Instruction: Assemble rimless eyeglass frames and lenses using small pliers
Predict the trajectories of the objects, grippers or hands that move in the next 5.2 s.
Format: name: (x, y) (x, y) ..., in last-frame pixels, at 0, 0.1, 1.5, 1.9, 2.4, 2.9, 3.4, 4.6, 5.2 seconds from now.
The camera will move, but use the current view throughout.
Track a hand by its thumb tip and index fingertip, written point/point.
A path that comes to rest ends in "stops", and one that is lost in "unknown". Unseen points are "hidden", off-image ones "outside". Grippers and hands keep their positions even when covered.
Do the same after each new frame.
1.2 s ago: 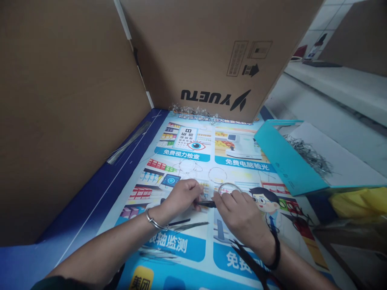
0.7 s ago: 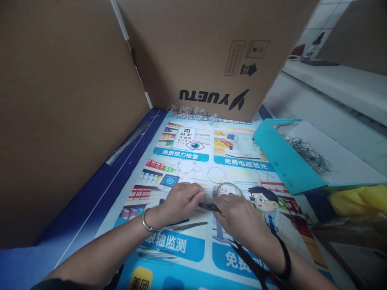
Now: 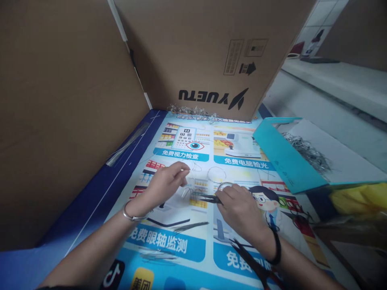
left hand: (187, 173)/(189, 174) (184, 175)/(185, 180) (162, 173)/(161, 177) (159, 173)/(161, 177) (162, 173)/(160, 177) (160, 170)/(159, 174) (160, 174)/(159, 177) (163, 171)/(161, 174) (199, 205)/(203, 206)
right hand: (219, 198)/(217, 197) (221, 196)/(218, 194) (220, 198)/(215, 195) (220, 199)/(214, 197) (219, 201)/(214, 198) (218, 202)/(213, 198) (218, 202)/(214, 199) (217, 203)/(212, 200) (215, 204)/(214, 206)

